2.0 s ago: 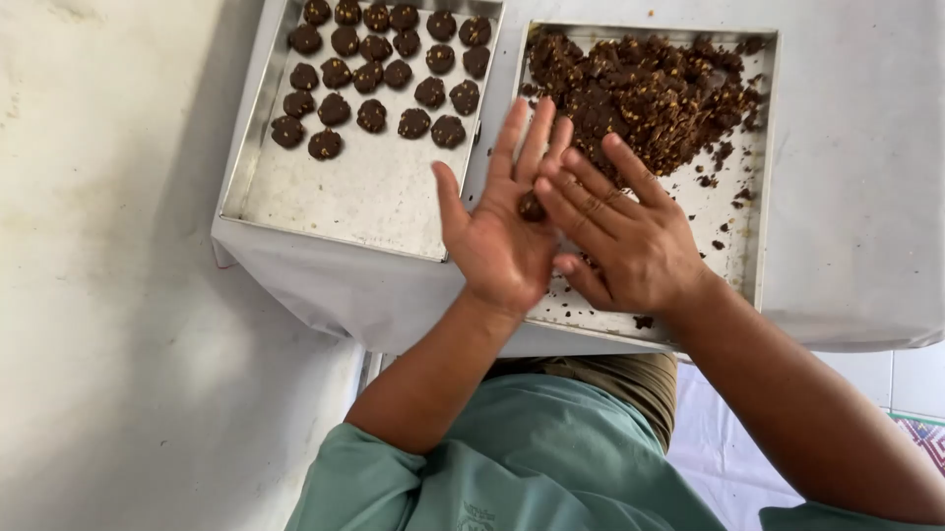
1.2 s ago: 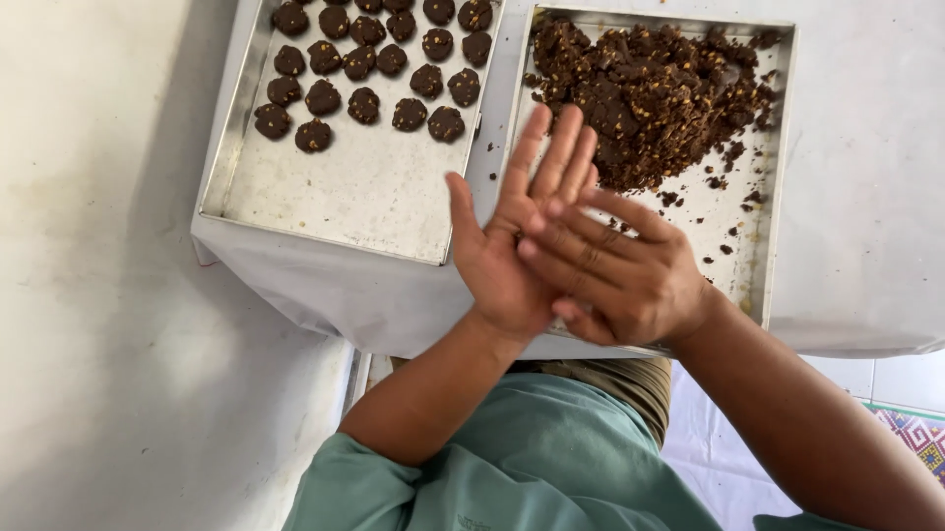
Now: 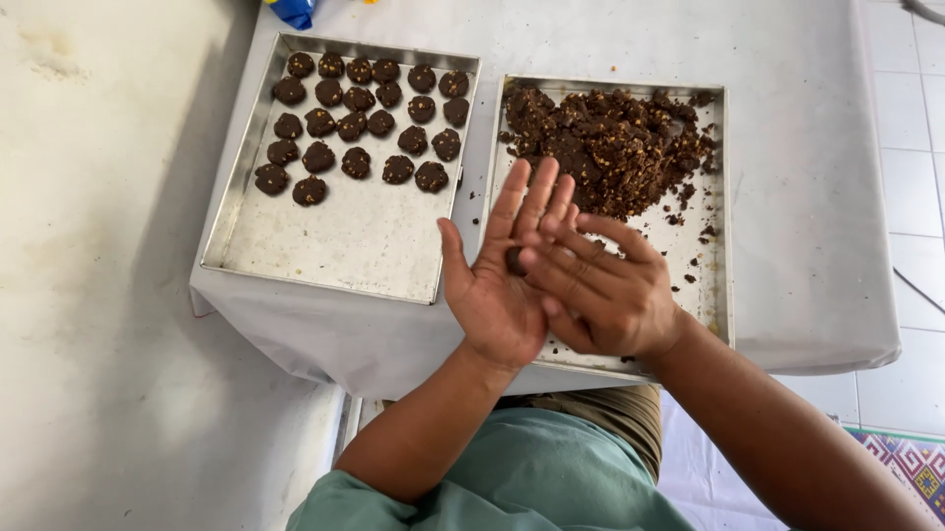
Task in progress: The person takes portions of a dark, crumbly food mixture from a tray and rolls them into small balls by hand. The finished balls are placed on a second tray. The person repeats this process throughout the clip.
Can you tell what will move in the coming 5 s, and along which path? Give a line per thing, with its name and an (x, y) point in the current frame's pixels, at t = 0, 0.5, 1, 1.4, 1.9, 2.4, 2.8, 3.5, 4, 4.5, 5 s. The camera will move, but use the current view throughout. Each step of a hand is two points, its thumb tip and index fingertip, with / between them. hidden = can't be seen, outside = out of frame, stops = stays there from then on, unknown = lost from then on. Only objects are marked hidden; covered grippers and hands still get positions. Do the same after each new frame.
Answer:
dark nutty dough ball: (515, 260) (520, 271) (527, 283) (531, 291) (535, 290) (533, 288) (526, 290) (537, 293) (526, 310) (522, 312) (543, 315)
left hand: (443, 220)/(524, 164) (461, 220)/(520, 181) (460, 223)/(532, 189) (464, 225)/(549, 176) (475, 225)/(563, 176) (471, 221)/(559, 176) (466, 228)/(549, 183) (474, 226)/(573, 193) (422, 304)/(478, 195) (423, 311)/(473, 201) (458, 243)/(568, 197)
right hand: (545, 293)/(522, 258) (555, 303)/(529, 277) (549, 311)/(543, 291) (560, 343)/(534, 300) (562, 339)/(535, 295) (564, 331)/(539, 288) (557, 330)/(530, 287) (574, 356)/(532, 314) (522, 424)/(538, 304) (500, 419)/(532, 315) (542, 336)/(543, 277)

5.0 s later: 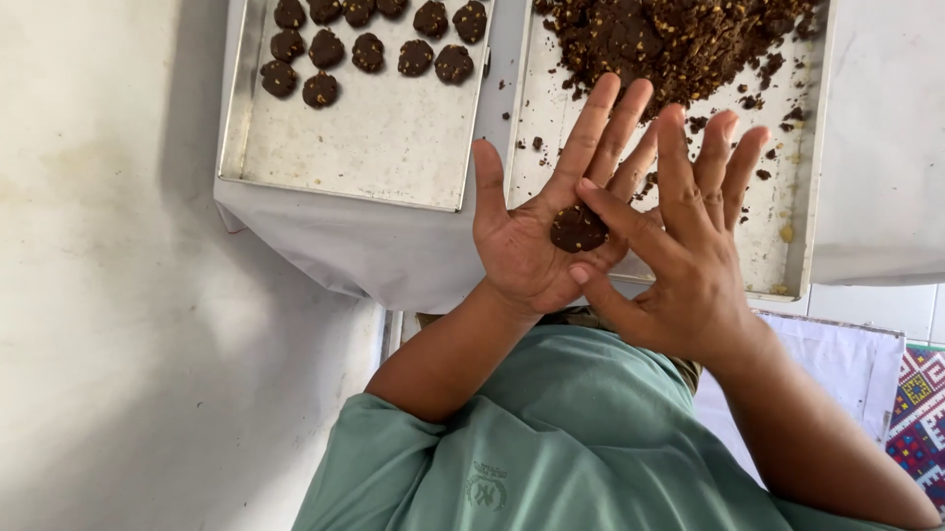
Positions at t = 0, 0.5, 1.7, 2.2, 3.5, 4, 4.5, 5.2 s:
dark nutty dough ball: (579, 227) (607, 268) (384, 111) (368, 90) (363, 98) stops
left hand: (480, 143)/(616, 80) (537, 152)/(683, 161) (385, 110)/(386, 106) (345, 92)/(344, 65) (369, 89)/(371, 92) (374, 61)/(380, 62) unknown
right hand: (576, 250)/(580, 182) (627, 281)/(585, 245) (643, 228)/(674, 146) (641, 220)/(655, 157) (640, 218)/(642, 172) (644, 213)/(644, 174) (646, 211)/(648, 167) (715, 80)/(744, 16)

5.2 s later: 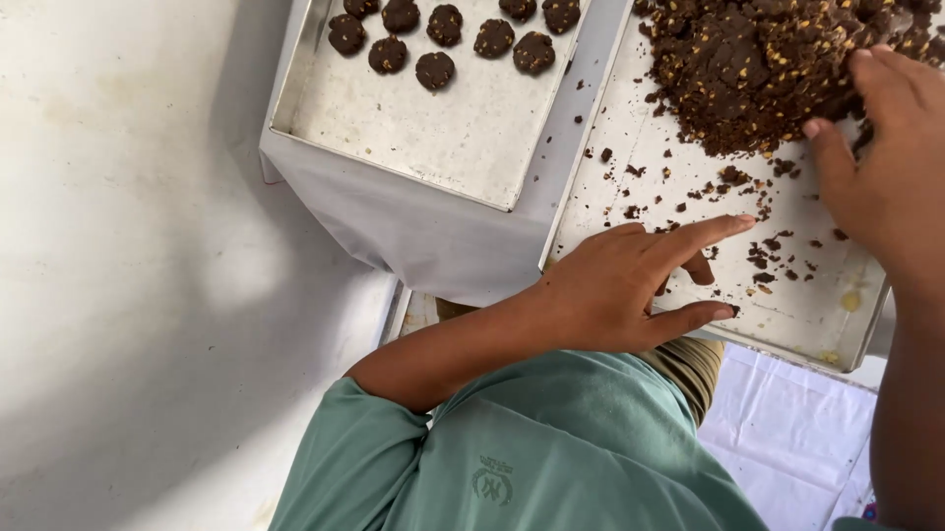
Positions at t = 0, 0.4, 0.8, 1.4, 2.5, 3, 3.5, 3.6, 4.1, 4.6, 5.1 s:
left hand: (723, 315)/(749, 217) (715, 301)/(736, 205) (714, 297)/(733, 206) (663, 303)/(675, 284) outside outside outside outside outside outside outside
right hand: (813, 119)/(865, 54) (803, 133)/(846, 73) (815, 135)/(812, 127) (726, 206)/(739, 174) (769, 179)/(759, 171) (770, 182)/(761, 177) (763, 189)/(756, 177) (762, 191)/(754, 176) (753, 184)/(749, 169) (753, 187)/(748, 170) (734, 201)/(729, 193)

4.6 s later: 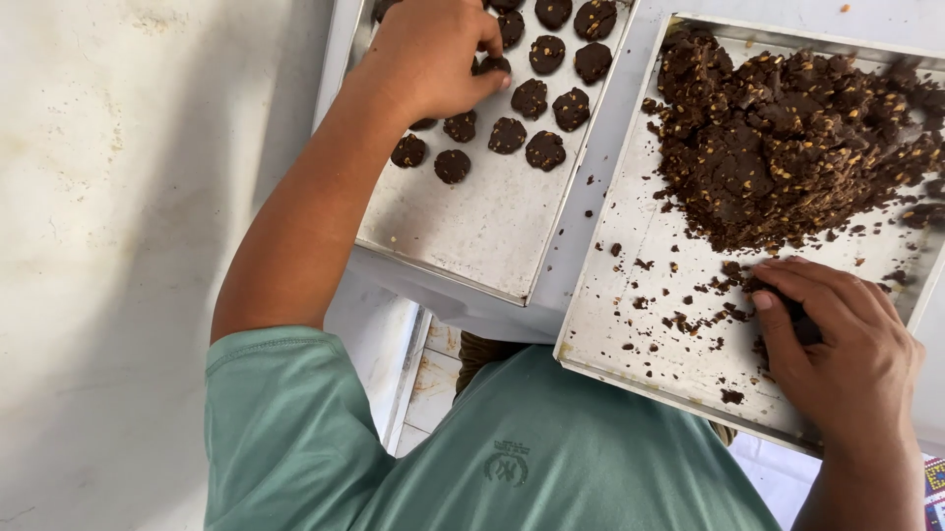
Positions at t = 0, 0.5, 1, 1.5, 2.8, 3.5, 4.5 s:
left hand: (507, 81)/(493, 58) (507, 100)/(487, 88) (457, 179)/(448, 150) (530, 250)/(524, 227) (678, 361)/(653, 358) (678, 359)/(649, 360) (679, 373)/(656, 372)
right hand: (764, 287)/(760, 270) (746, 299)/(741, 291) (751, 296)/(746, 288) (749, 307)/(744, 299) (719, 313)/(725, 317) (840, 311)/(801, 277) (734, 315)/(718, 298)

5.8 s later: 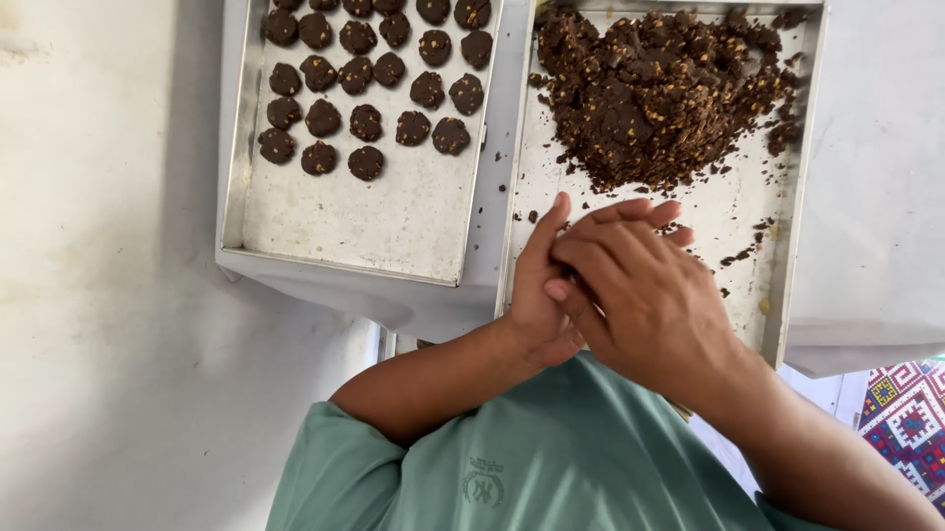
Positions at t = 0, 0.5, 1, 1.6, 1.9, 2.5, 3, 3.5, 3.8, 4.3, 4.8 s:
dark nutty dough ball: hidden hidden (571, 257) (571, 271) (570, 279) (570, 295) (544, 295) (550, 284) (558, 283) (573, 284) (543, 279)
left hand: (571, 198)/(655, 205) (553, 202)/(612, 230) (563, 190)/(615, 233) (573, 221)/(659, 224) (539, 186)/(644, 171) (512, 171)/(631, 146) (505, 166)/(618, 151) (497, 168)/(603, 152) (517, 175)/(623, 167) (518, 173)/(623, 173) (505, 178)/(610, 166)
right hand: (555, 280)/(557, 244) (608, 304)/(576, 276) (609, 298)/(573, 278) (610, 284)/(578, 280) (600, 317)/(580, 302) (578, 322)/(557, 322) (562, 306)/(548, 300) (567, 296)/(557, 279) (576, 293)/(559, 274) (575, 300)/(582, 278) (568, 294)/(547, 286)

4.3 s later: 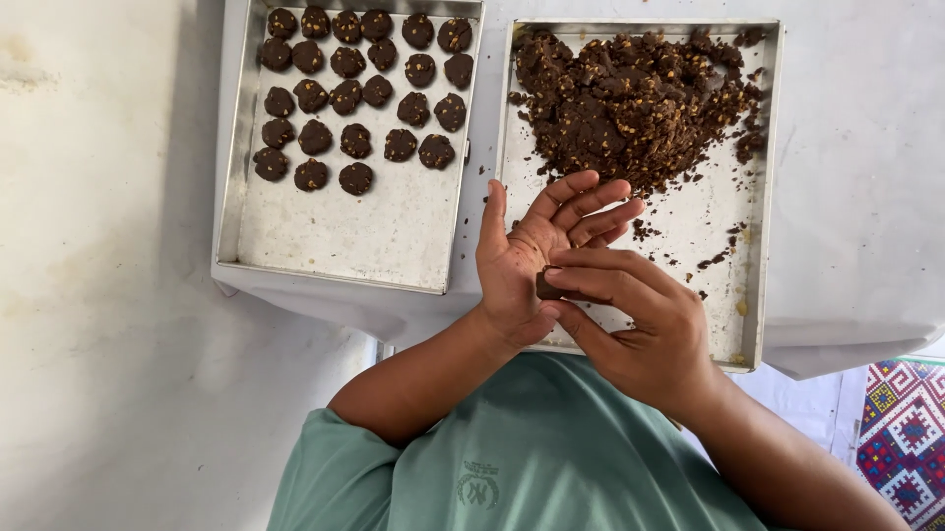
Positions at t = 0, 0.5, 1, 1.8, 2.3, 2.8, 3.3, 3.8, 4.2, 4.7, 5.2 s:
dark nutty dough ball: (549, 285) (522, 281) (529, 273) (550, 269) (554, 260) (565, 264) (554, 270) (535, 278) (521, 283) (524, 272) (524, 270)
left hand: (496, 181)/(594, 179) (484, 187)/(581, 173) (475, 186)/(581, 169) (469, 187)/(573, 168) (464, 184)/(572, 156) (472, 198)/(583, 172) (488, 203)/(595, 181) (465, 194)/(571, 167) (441, 193)/(554, 153) (439, 195)/(549, 148) (466, 197)/(580, 161)
right hand: (551, 299)/(556, 278) (545, 295)/(524, 287) (541, 300)/(540, 279) (559, 284)/(556, 248) (563, 282)/(569, 229) (575, 274)/(584, 246) (552, 286)/(555, 242) (546, 355)/(542, 280) (517, 379)/(509, 303) (531, 348)/(531, 266) (523, 360)/(535, 262)

